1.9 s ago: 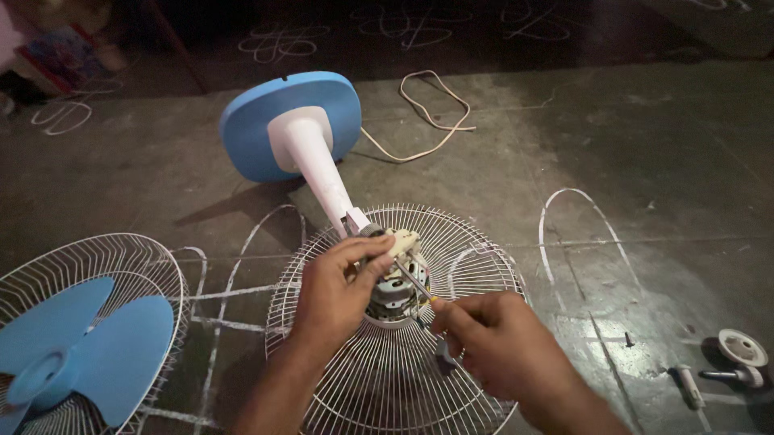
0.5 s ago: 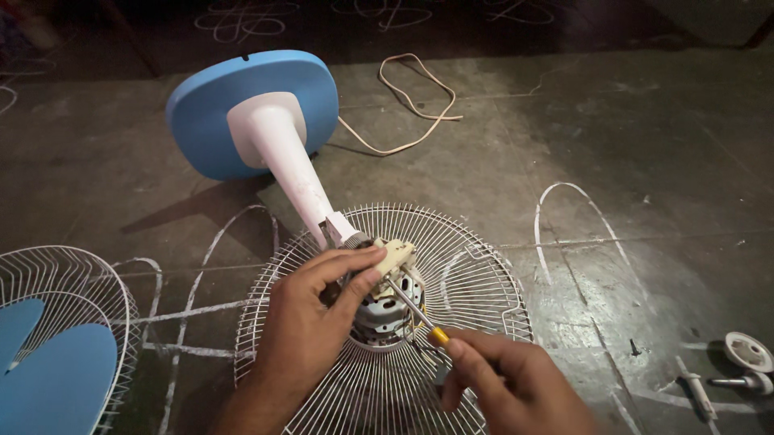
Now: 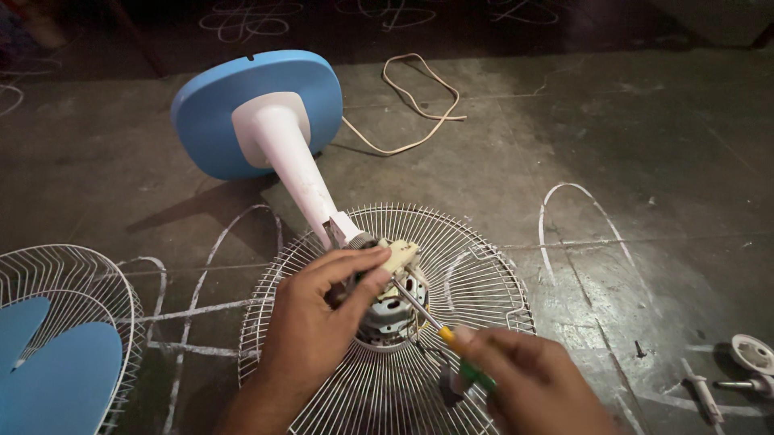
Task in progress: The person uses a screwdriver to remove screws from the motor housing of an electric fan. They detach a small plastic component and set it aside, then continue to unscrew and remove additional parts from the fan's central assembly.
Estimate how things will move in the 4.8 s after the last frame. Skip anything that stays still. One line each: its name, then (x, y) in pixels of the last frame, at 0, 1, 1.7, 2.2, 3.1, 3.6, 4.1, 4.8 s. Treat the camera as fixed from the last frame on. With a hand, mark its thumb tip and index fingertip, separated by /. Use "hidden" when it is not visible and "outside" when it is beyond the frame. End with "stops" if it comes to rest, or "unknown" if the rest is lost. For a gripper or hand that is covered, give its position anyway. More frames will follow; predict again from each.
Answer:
left hand: (384, 280)/(386, 251) (386, 284)/(383, 249) (369, 280)/(367, 256) (372, 278)/(370, 255) (370, 279)/(369, 261) (371, 271)/(325, 260) (380, 354)/(340, 285) (402, 355)/(364, 271)
right hand: (458, 337)/(454, 348) (444, 358)/(451, 332) (480, 351)/(458, 359) (458, 346)/(454, 347) (451, 369)/(456, 341) (480, 348)/(442, 358) (475, 352)/(460, 364) (482, 367)/(463, 359)

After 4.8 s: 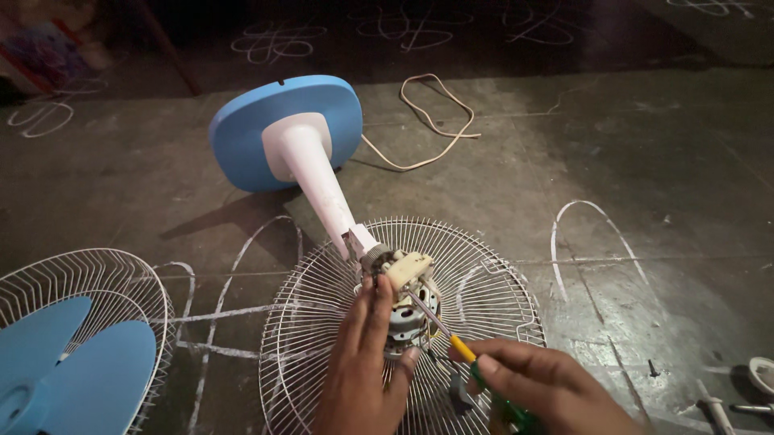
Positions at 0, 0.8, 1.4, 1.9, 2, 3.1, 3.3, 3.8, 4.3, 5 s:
right hand: (490, 367)/(472, 361) (491, 357)/(484, 365) (489, 347)/(468, 353) (466, 370)/(466, 338) (465, 373)/(464, 339) (465, 370)/(465, 342) (479, 368)/(479, 371) (505, 353)/(476, 347) (478, 388)/(468, 340) (478, 354)/(470, 369)

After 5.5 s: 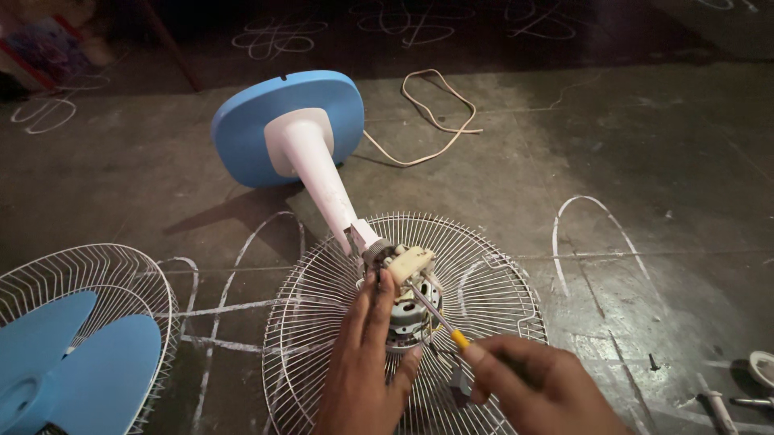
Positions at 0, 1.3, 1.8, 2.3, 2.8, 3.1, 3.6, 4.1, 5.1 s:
right hand: (474, 351)/(473, 366) (483, 338)/(463, 370) (501, 349)/(472, 347) (478, 377)/(473, 338) (487, 334)/(464, 346) (471, 367)/(479, 340) (491, 333)/(481, 349) (473, 366)/(486, 336) (481, 380)/(478, 341)

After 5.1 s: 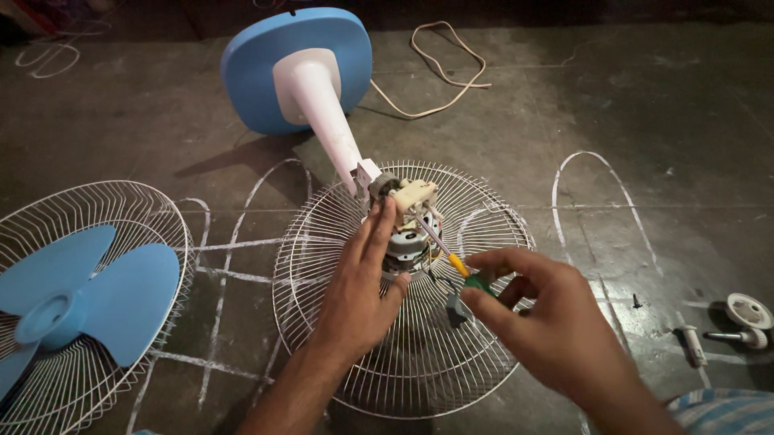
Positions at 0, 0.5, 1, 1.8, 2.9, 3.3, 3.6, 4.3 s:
left hand: (410, 278)/(385, 198) (412, 277)/(394, 195) (413, 277)/(409, 201) (422, 281)/(414, 206) (419, 281)/(414, 210) (418, 282)/(409, 207) (419, 276)/(368, 199) (428, 290)/(366, 209)
right hand: (469, 302)/(468, 270) (462, 297)/(468, 261) (466, 275)/(465, 273) (466, 288)/(470, 264) (497, 263)/(475, 280) (484, 274)/(469, 277) (475, 283)/(465, 270) (478, 285)/(472, 289)

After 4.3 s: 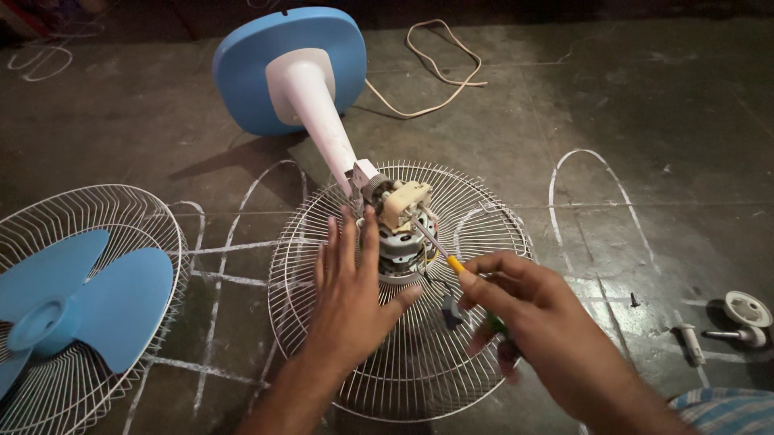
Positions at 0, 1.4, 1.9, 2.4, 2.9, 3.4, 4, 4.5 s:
green and yellow screwdriver: (457, 266) (456, 268) (460, 268) (463, 271) (469, 274) (462, 284) (476, 269) (531, 253)
left hand: (426, 290)/(363, 210) (417, 285)/(388, 202) (424, 282)/(409, 203) (423, 283)/(413, 211) (406, 264)/(415, 215) (393, 250)/(396, 223) (385, 244)/(378, 224) (406, 247)/(403, 236)
right hand: (475, 285)/(469, 288) (468, 290)/(467, 286) (456, 299)/(461, 269) (468, 311)/(481, 290) (472, 305)/(483, 285) (478, 322)/(483, 298) (484, 300)/(478, 279) (492, 273)/(496, 279)

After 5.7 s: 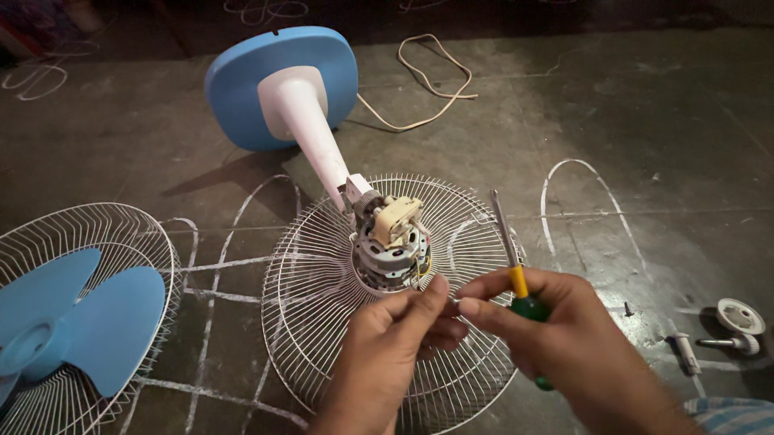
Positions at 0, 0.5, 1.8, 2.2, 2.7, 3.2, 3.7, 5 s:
green and yellow screwdriver: (519, 282) (671, 281) (615, 299) (616, 292) (602, 274) (483, 314) (449, 294) (462, 268)
small metal screw: (456, 302) hidden hidden hidden (604, 330) (604, 330) hidden hidden
left hand: (435, 282)/(458, 311) (407, 272)/(434, 300) (387, 267)/(415, 294) (373, 264)/(400, 292) (380, 263)/(344, 259) (397, 248)/(355, 191) (399, 247)/(379, 198) (405, 251)/(401, 228)
right hand: (469, 306)/(473, 297) (655, 300)/(652, 304) (609, 325)/(607, 323) (610, 318)/(612, 319) (574, 289)/(600, 285) (474, 315)/(463, 308) (438, 295)/(432, 288) (459, 273)/(442, 264)

